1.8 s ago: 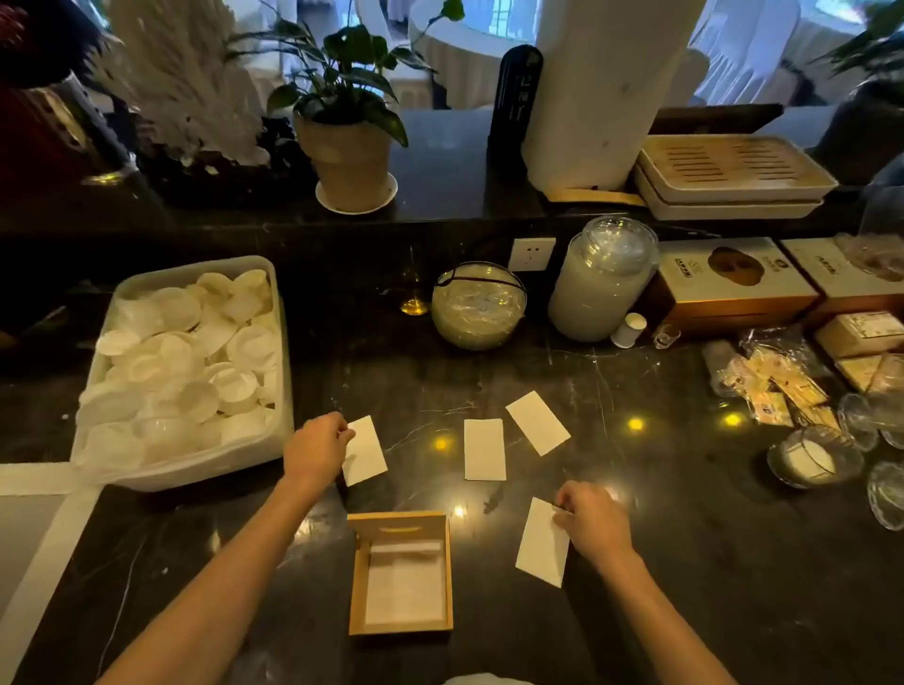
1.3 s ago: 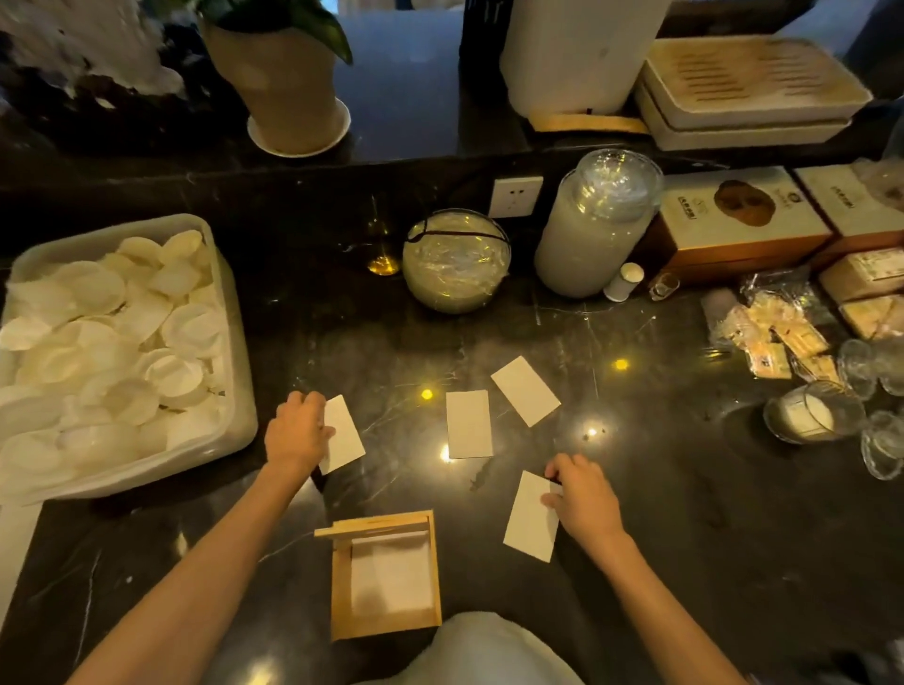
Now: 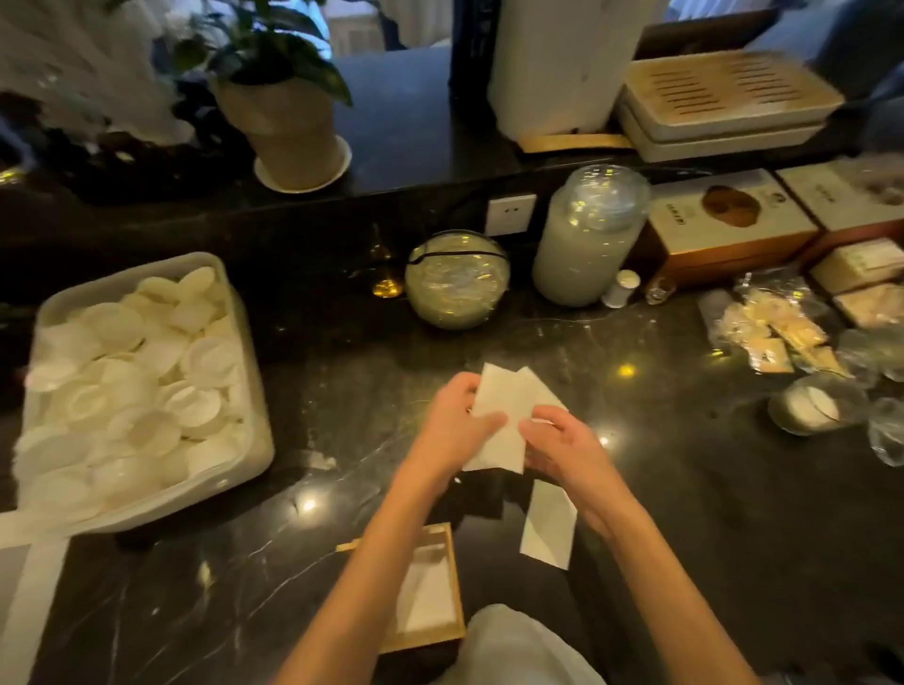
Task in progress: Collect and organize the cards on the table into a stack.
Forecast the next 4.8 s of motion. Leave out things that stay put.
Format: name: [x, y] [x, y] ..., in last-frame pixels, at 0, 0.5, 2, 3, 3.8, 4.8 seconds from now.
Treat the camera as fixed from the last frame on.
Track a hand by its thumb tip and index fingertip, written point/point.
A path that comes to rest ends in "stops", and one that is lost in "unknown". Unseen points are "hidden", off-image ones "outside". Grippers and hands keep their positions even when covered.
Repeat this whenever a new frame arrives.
white card: [497, 418] [559, 521] [483, 422] [532, 383] [532, 408] [536, 516]
left hand: [502, 410]/[494, 382] [546, 514]/[543, 501] [476, 437]/[464, 421] [532, 395]/[519, 378] [533, 421]/[508, 395] [525, 525]/[532, 525]
right hand: [521, 424]/[515, 416] [576, 526]/[575, 528] [507, 434]/[501, 435] [552, 400]/[545, 370] [556, 412]/[556, 390] [565, 516]/[558, 504]

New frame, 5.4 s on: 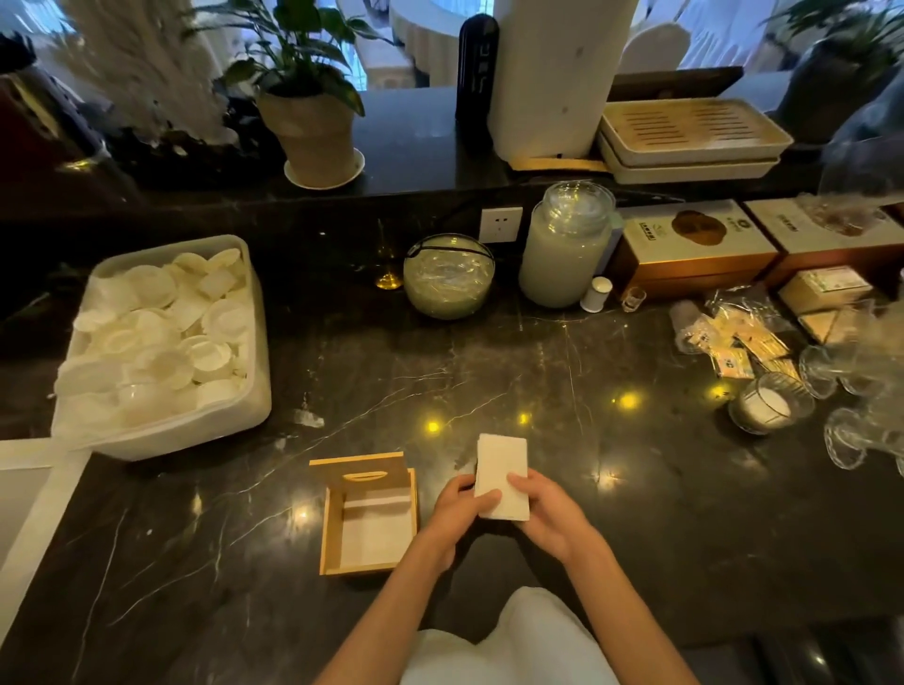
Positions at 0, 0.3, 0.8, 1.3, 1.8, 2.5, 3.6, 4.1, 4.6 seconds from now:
white card: [501, 476] [509, 486] [500, 515] [496, 512] [497, 511] [499, 520] [490, 522] [492, 523] [442, 526]
left hand: [495, 495]/[484, 478] [482, 487]/[491, 475] [477, 526]/[484, 492] [476, 517]/[486, 503] [475, 512]/[482, 498] [486, 525]/[477, 497] [473, 518]/[465, 470] [469, 508]/[468, 473] [377, 503]/[387, 489]
right hand: [506, 484]/[498, 471] [521, 504]/[526, 475] [522, 531]/[520, 493] [513, 522]/[504, 495] [518, 518]/[514, 499] [526, 525]/[518, 510] [505, 516]/[495, 482] [511, 507]/[497, 489] [449, 515]/[444, 508]

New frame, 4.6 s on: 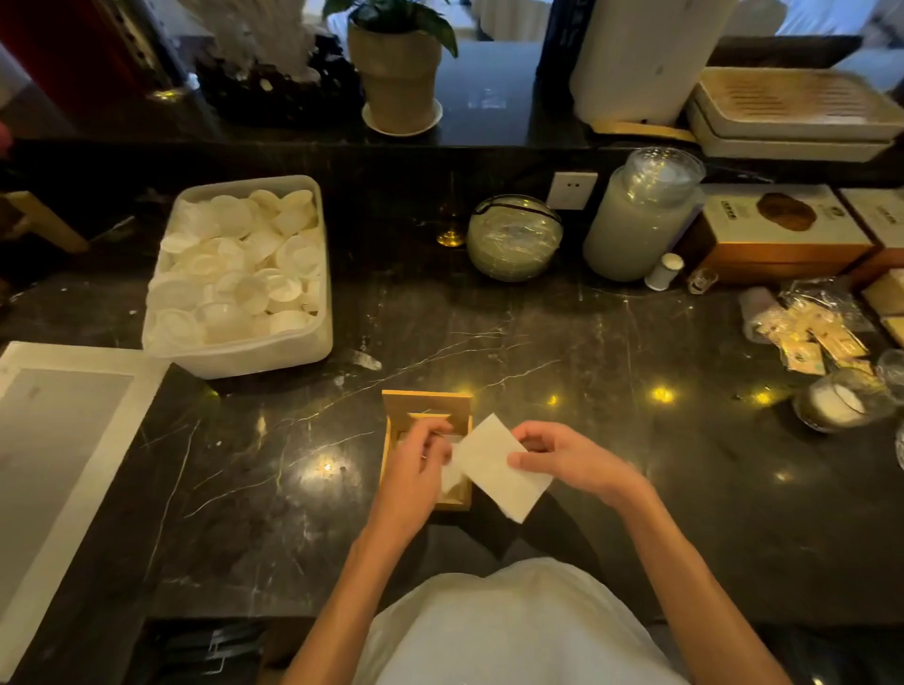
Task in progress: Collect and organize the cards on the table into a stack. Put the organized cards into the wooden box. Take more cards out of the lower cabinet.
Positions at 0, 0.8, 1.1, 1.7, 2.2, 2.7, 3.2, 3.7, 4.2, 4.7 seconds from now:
white card: [501, 468] [416, 477] [414, 476] [407, 475] [404, 471] [426, 477] stops
left hand: [440, 438]/[450, 426] [380, 467]/[384, 422] [381, 463]/[387, 423] [383, 462]/[388, 424] [384, 464]/[388, 423] [393, 462]/[408, 452] [402, 477]/[398, 451] [398, 451]/[391, 428] [393, 461]/[385, 432] outside
right hand: [508, 458]/[502, 452] [429, 468]/[417, 459] [427, 463]/[418, 454] [417, 481]/[419, 452] [386, 481]/[411, 446] [441, 465]/[454, 441] [444, 477]/[464, 452] [456, 452]/[461, 421] [462, 457]/[467, 419] outside/[349, 666]

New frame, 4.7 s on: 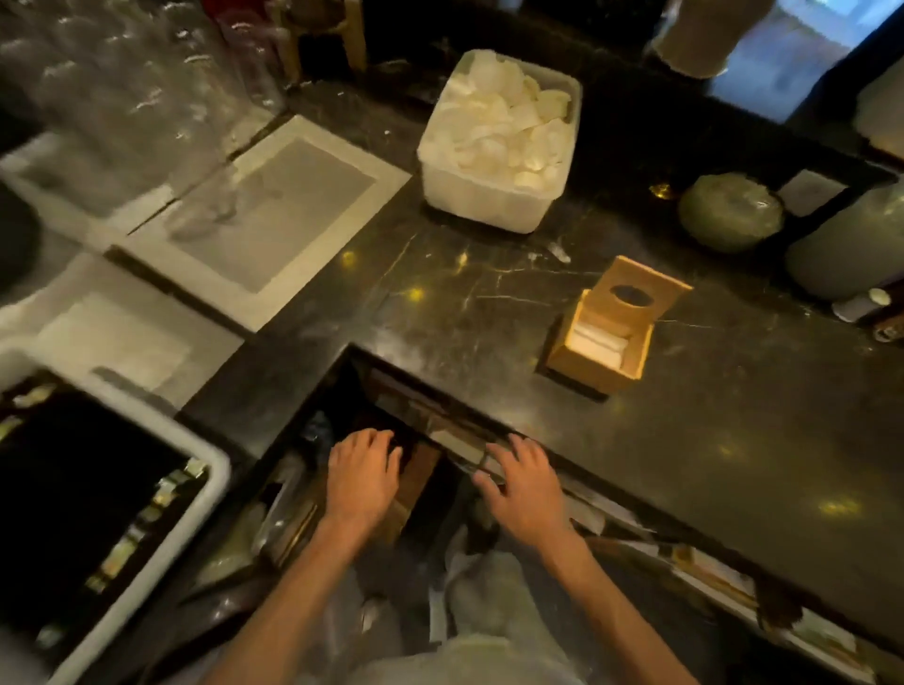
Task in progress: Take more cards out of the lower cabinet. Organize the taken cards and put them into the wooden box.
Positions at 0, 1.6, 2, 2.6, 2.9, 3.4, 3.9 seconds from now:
thick stack of white cards: hidden hidden hidden [370, 461] [395, 540] [550, 525] [766, 414]

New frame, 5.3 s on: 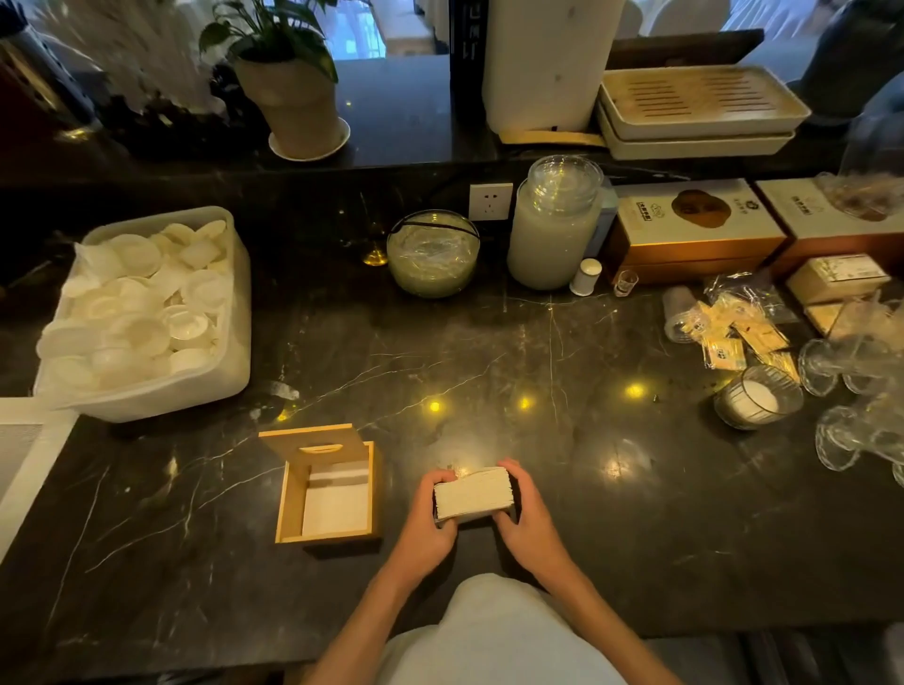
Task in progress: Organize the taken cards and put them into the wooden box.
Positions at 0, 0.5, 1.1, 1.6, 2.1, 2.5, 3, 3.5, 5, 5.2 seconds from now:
thick stack of white cards: [473, 496] [472, 490] [459, 520] [372, 568] [331, 491] [284, 497] [315, 504] stops
left hand: [457, 522]/[456, 477] [469, 515]/[448, 461] [451, 506]/[447, 492] [369, 538]/[366, 502] [261, 444]/[266, 401] [282, 445]/[305, 441] stops
right hand: [494, 515]/[498, 466] [480, 516]/[494, 462] [491, 487]/[473, 490] [371, 564]/[353, 521] [330, 496]/[338, 474] [292, 500]/[291, 462] [314, 500]/[310, 468] [318, 495]/[326, 485] [323, 495]/[317, 476] [312, 506]/[311, 476]

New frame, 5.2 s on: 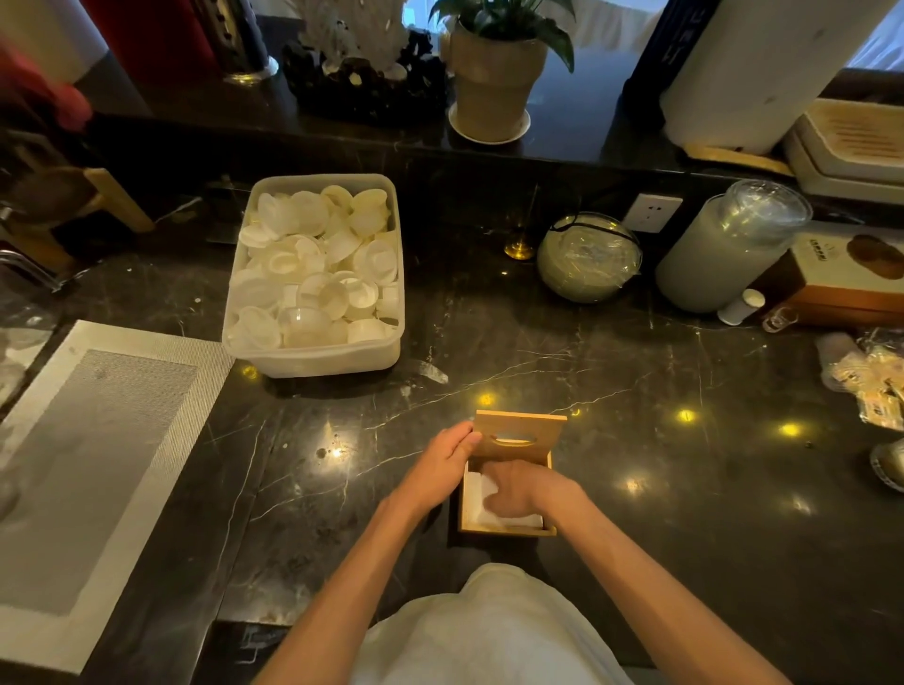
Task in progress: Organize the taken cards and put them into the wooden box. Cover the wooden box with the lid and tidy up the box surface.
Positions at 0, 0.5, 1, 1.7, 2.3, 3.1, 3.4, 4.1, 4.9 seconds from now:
thick stack of white cards: [503, 503] [504, 503] [499, 505] [507, 501] [506, 502] [506, 501] [511, 486] [498, 485] hidden
wooden box with hinged lid: [507, 491] [507, 491] [507, 491] [507, 491] [507, 491] [509, 490] [514, 475] [502, 473] [492, 470]
left hand: [478, 431]/[494, 434] [477, 435]/[500, 428] [488, 460]/[481, 414] [488, 512]/[473, 477] [485, 518]/[481, 476] [490, 457]/[477, 431] [494, 455]/[496, 422] [476, 394]/[481, 407] [462, 473]/[458, 440]
right hand: [493, 498]/[478, 466] [470, 499]/[470, 466] [487, 496]/[477, 474] [527, 519]/[532, 479] [519, 515]/[520, 468] [553, 449]/[540, 447] [552, 436]/[528, 439] [560, 405]/[535, 416] [490, 474]/[481, 464]

